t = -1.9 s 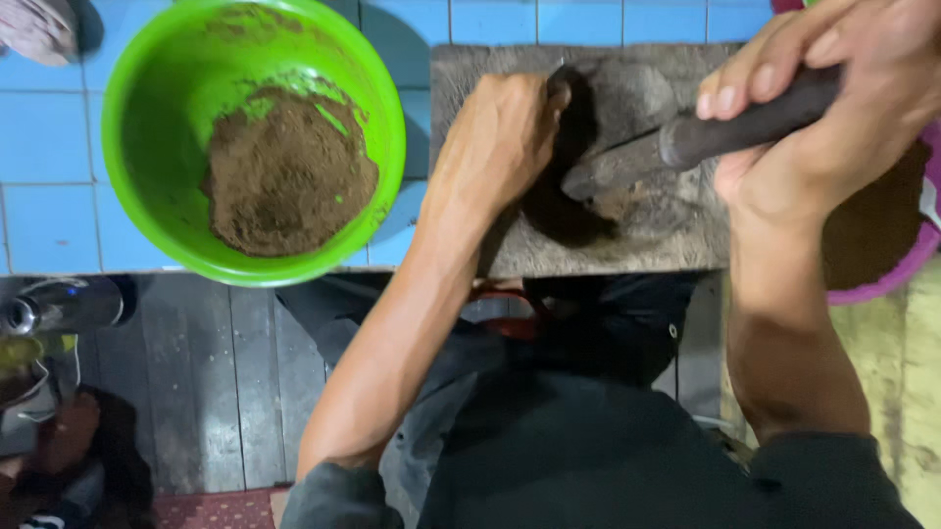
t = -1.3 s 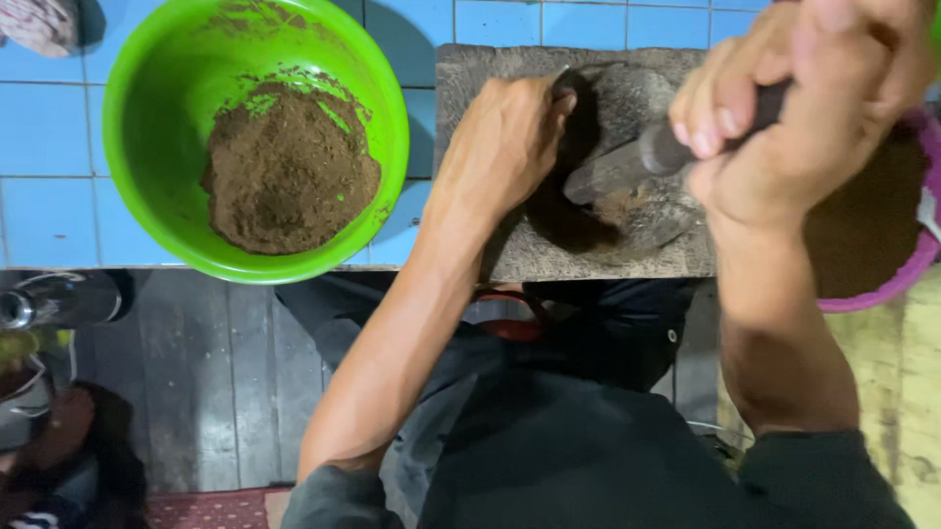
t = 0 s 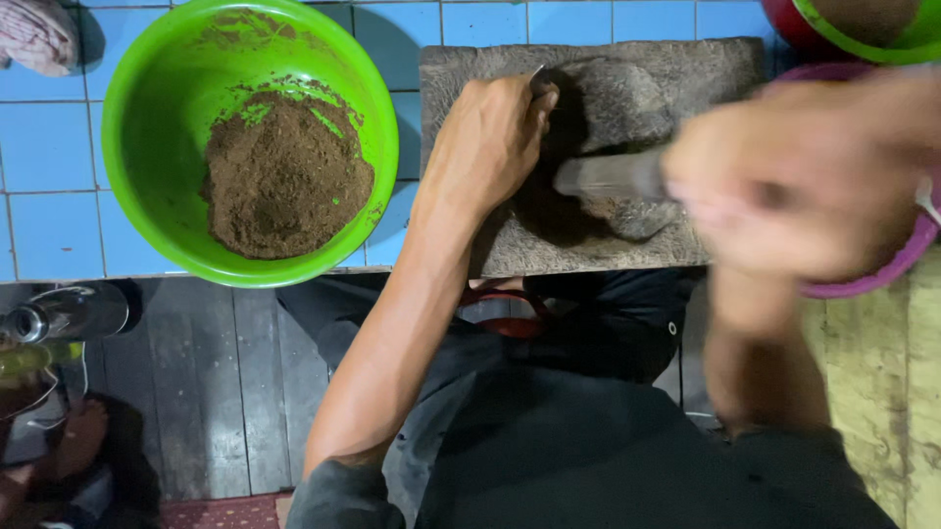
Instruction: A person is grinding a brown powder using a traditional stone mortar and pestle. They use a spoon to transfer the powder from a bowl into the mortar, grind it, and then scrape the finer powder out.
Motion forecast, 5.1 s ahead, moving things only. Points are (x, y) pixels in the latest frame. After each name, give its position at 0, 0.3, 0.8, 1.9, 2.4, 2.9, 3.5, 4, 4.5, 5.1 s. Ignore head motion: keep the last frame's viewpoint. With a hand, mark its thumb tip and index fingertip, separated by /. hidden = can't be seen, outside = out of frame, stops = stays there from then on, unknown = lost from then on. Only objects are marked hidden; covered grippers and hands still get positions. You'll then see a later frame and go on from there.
long dark pestle: (662, 175) (693, 210) (676, 180) (788, 266) (782, 268) (772, 265) (761, 244) (677, 200) (664, 194) (759, 195)
metal spoon: (537, 76) (540, 76) (534, 77) (619, 153) (574, 153) (597, 135) (561, 155) (523, 119) (517, 114) (526, 117)
left hand: (542, 100)/(524, 121) (544, 103)/(524, 125) (535, 110)/(533, 120) (592, 155)/(581, 178) (582, 147)/(549, 187) (588, 133)/(596, 151) (559, 160)/(552, 172) (534, 113)/(537, 116) (527, 116)/(528, 120) (537, 118)/(535, 129)
right hand: (744, 197)/(746, 222) (887, 221)/(830, 249) (845, 157)/(811, 191) (848, 311)/(900, 378) (846, 315)/(884, 378) outside/(883, 383) (822, 309)/(916, 349) (846, 205)/(783, 232) (765, 214)/(771, 218) (854, 183)/(867, 220)

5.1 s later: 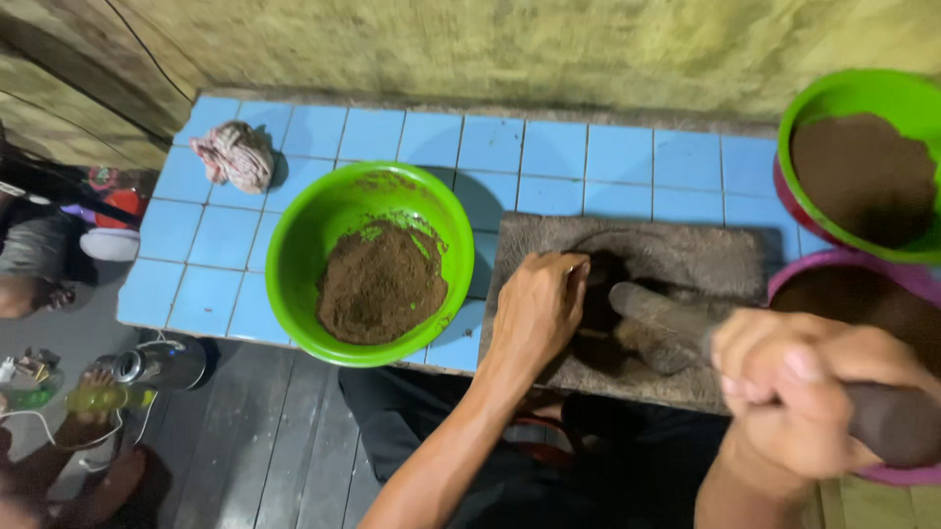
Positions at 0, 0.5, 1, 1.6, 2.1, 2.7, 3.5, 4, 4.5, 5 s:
long dark pestle: (720, 345) (735, 364) (723, 364) (779, 411) (789, 414) (792, 415) (811, 422) (804, 421) (797, 419) (791, 418)
metal spoon: (573, 267) (575, 273) (579, 279) (616, 312) (641, 300) (648, 324) (654, 344) (638, 325) (613, 344) (592, 300)
left hand: (581, 269)/(580, 277) (584, 279)/(589, 277) (590, 279)/(591, 279) (619, 317)/(608, 320) (629, 295)/(618, 312) (636, 323)/(638, 343) (651, 333)/(653, 341) (654, 326)/(665, 309) (639, 346)/(642, 336) (580, 299)/(576, 314)
right hand: (778, 347)/(792, 374) (810, 390)/(819, 407) (797, 369)/(801, 390) outside/(893, 520) outside/(891, 520) outside/(887, 513) outside/(916, 524) unknown

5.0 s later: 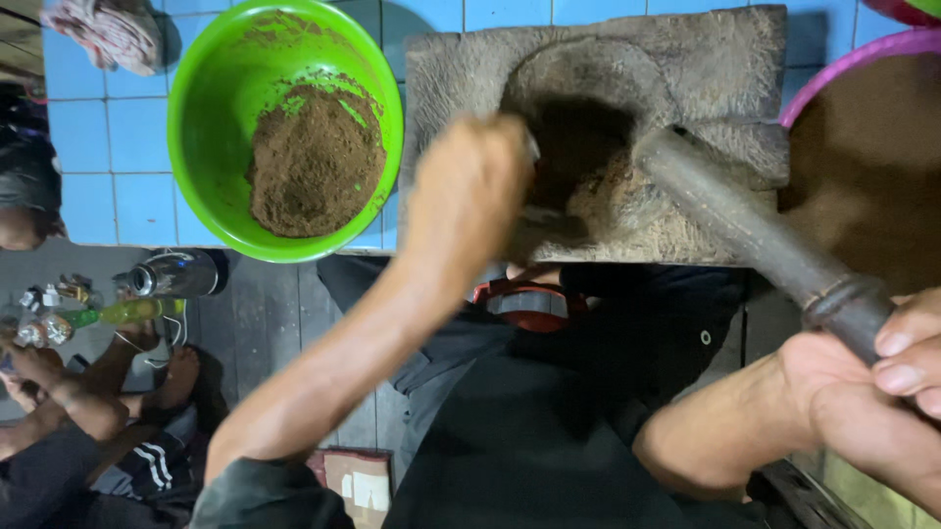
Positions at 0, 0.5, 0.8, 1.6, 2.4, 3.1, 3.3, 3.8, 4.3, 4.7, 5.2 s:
long dark pestle: (794, 264) (796, 263) (803, 282) (806, 280) (802, 277) (597, 195) (668, 149) (609, 143) (561, 128) (711, 142) (647, 159)
metal spoon: (529, 147) (594, 172) (614, 188) (585, 89) (578, 107) (505, 108) (501, 90) (500, 99) stops
left hand: (513, 147)/(512, 169) (564, 191)/(560, 205) (586, 167)/(596, 174) (572, 114)/(546, 132) (559, 115)/(558, 133) (504, 103)/(518, 106) (495, 94)/(510, 82) (494, 95)/(512, 92) stops
right hand: outside/(923, 396) outside/(927, 393) outside/(918, 402) (897, 463)/(921, 401) outside (653, 159)/(653, 168) (775, 128)/(750, 173) (731, 54)/(726, 106) (658, 41)/(644, 90) (898, 132)/(878, 193) (781, 94)/(777, 129)

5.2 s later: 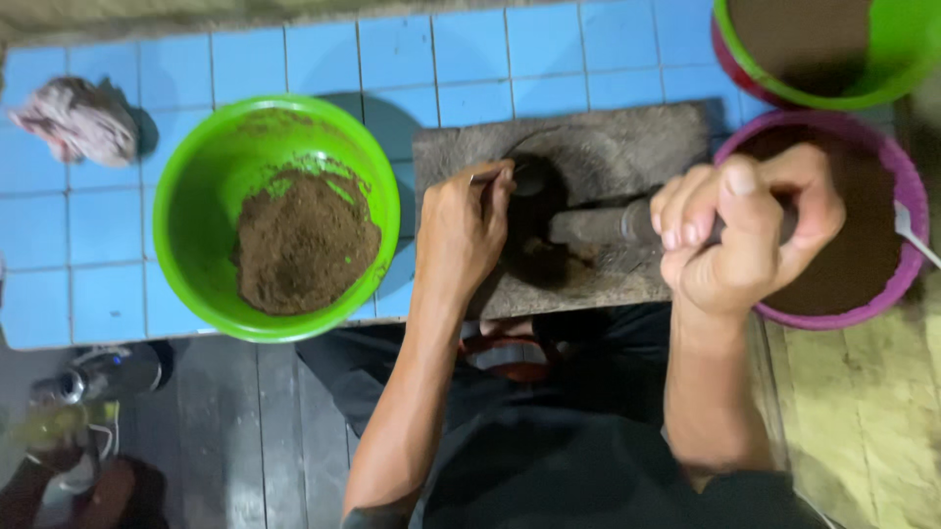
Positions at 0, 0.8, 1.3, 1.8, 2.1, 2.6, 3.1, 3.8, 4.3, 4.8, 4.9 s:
long dark pestle: (647, 223) (753, 282) (748, 281) (723, 268) (704, 235) (572, 235) (590, 223) (611, 217) (604, 201) (628, 223) (612, 213)
metal spoon: (503, 178) (589, 198) (569, 163) (570, 195) (534, 177) (501, 179) (502, 179) (499, 178) (507, 180) stops
left hand: (500, 179)/(511, 169) (568, 205)/(553, 238) (555, 181)/(545, 197) (537, 215)/(544, 223) (519, 202)/(519, 217) (506, 182)/(504, 209) (498, 190)/(502, 210) (511, 178)/(522, 176) (505, 172)/(517, 174) stops
right hand: (738, 176)/(738, 199) outside/(900, 374) outside/(892, 371) (917, 332)/(866, 338) (713, 271)/(829, 272) (563, 177)/(594, 211) (606, 158)/(633, 191) (628, 166)/(648, 195) (606, 132)/(631, 169) (672, 234)/(684, 232) (632, 153)/(646, 183)

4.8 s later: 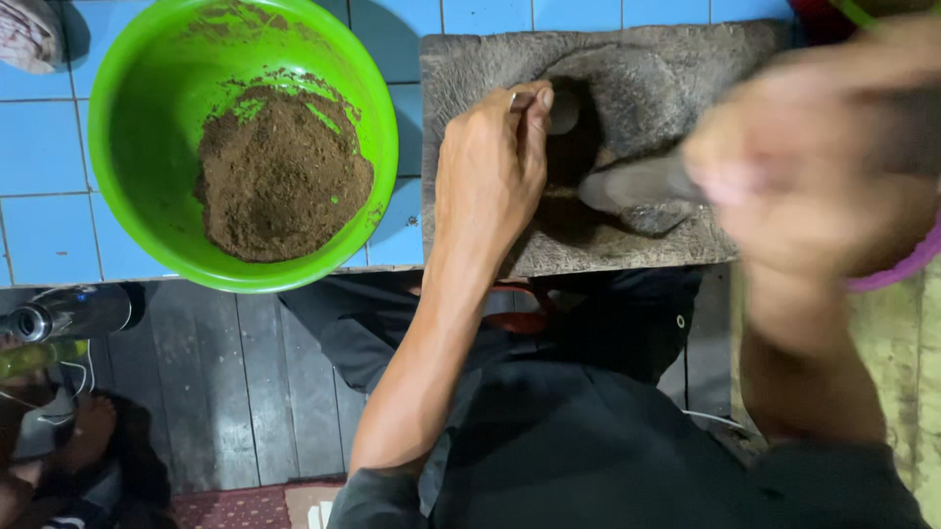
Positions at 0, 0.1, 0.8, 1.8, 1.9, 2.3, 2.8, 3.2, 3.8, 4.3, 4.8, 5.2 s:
long dark pestle: (698, 169) (693, 155) (688, 111) (665, 149) (672, 168) (718, 189) (705, 235) (738, 242) (801, 261) (795, 260) stops
metal spoon: (538, 107) (543, 111) (540, 109) (541, 108) (541, 114) (543, 110) (549, 129) (545, 118) (598, 124) (566, 125) (568, 194) (548, 152)
left hand: (540, 99)/(548, 97) (542, 97)/(548, 94) (539, 100)/(547, 97) (543, 99)/(549, 93) (541, 103)/(548, 96) (544, 99)/(550, 96) (552, 125)/(559, 112) (550, 111)/(554, 102) (581, 123)/(570, 154) (572, 122)/(567, 120) (556, 185)/(556, 208) (543, 155)/(526, 197)
right hand: (757, 185)/(775, 183) (742, 70)/(746, 116) outside/(718, 17) (620, 78)/(674, 120) (663, 102)/(698, 126) (800, 132)/(834, 144) (770, 220)/(800, 244) (750, 283)/(795, 284) outside/(924, 359) outside/(902, 354) outside/(892, 348) (934, 417)/(898, 339)

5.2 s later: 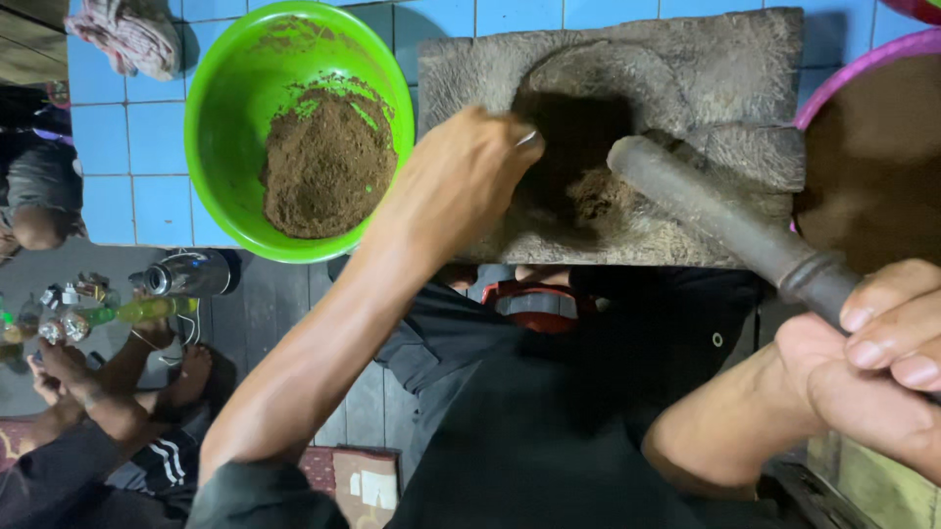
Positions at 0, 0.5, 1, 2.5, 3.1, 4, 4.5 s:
long dark pestle: (787, 264) (789, 260) (815, 260) (806, 257) (747, 150) (663, 91) (612, 129)
metal spoon: (526, 140) (579, 131) (588, 144) (564, 127) (510, 107) stops
left hand: (521, 142)/(505, 182) (579, 142)/(542, 164) (581, 167)/(567, 187) (566, 137)/(548, 167) (506, 99)/(512, 115) (502, 86)/(521, 87) (501, 89)/(521, 90)
right hand: (929, 452)/(911, 363) outside/(925, 367) outside/(938, 379) outside (764, 188)/(807, 163) (669, 76)/(683, 68) outside/(738, 38)

